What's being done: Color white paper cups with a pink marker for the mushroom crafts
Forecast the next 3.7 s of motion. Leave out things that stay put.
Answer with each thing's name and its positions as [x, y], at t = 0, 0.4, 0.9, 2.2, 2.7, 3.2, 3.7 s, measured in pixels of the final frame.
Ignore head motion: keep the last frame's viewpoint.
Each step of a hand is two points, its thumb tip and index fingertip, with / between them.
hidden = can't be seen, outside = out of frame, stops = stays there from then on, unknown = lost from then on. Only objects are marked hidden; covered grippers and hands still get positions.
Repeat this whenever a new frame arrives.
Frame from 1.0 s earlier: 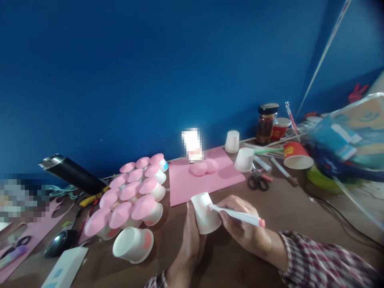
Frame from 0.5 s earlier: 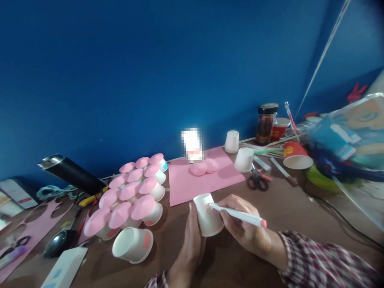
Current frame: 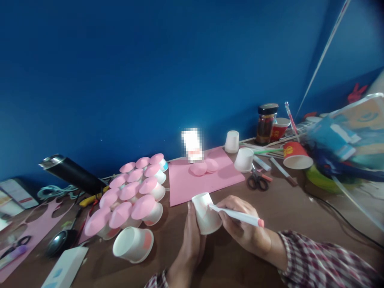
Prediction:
white paper cup: [206, 213] [204, 211] [204, 212] [206, 213] [200, 210] [198, 201] [210, 198]
white marker with pink end: [237, 214] [241, 210] [237, 213] [239, 217] [236, 214] [229, 207] [232, 199]
left hand: [192, 198]/[206, 198] [190, 199]/[205, 200] [190, 200]/[204, 199] [192, 203]/[201, 195] [185, 199]/[205, 197] [189, 198]/[199, 191] [202, 205]/[203, 192]
right hand: [222, 210]/[217, 212] [224, 206]/[221, 208] [222, 209]/[218, 209] [223, 212]/[219, 215] [222, 208]/[217, 207] [219, 205]/[215, 196] [221, 198]/[219, 192]

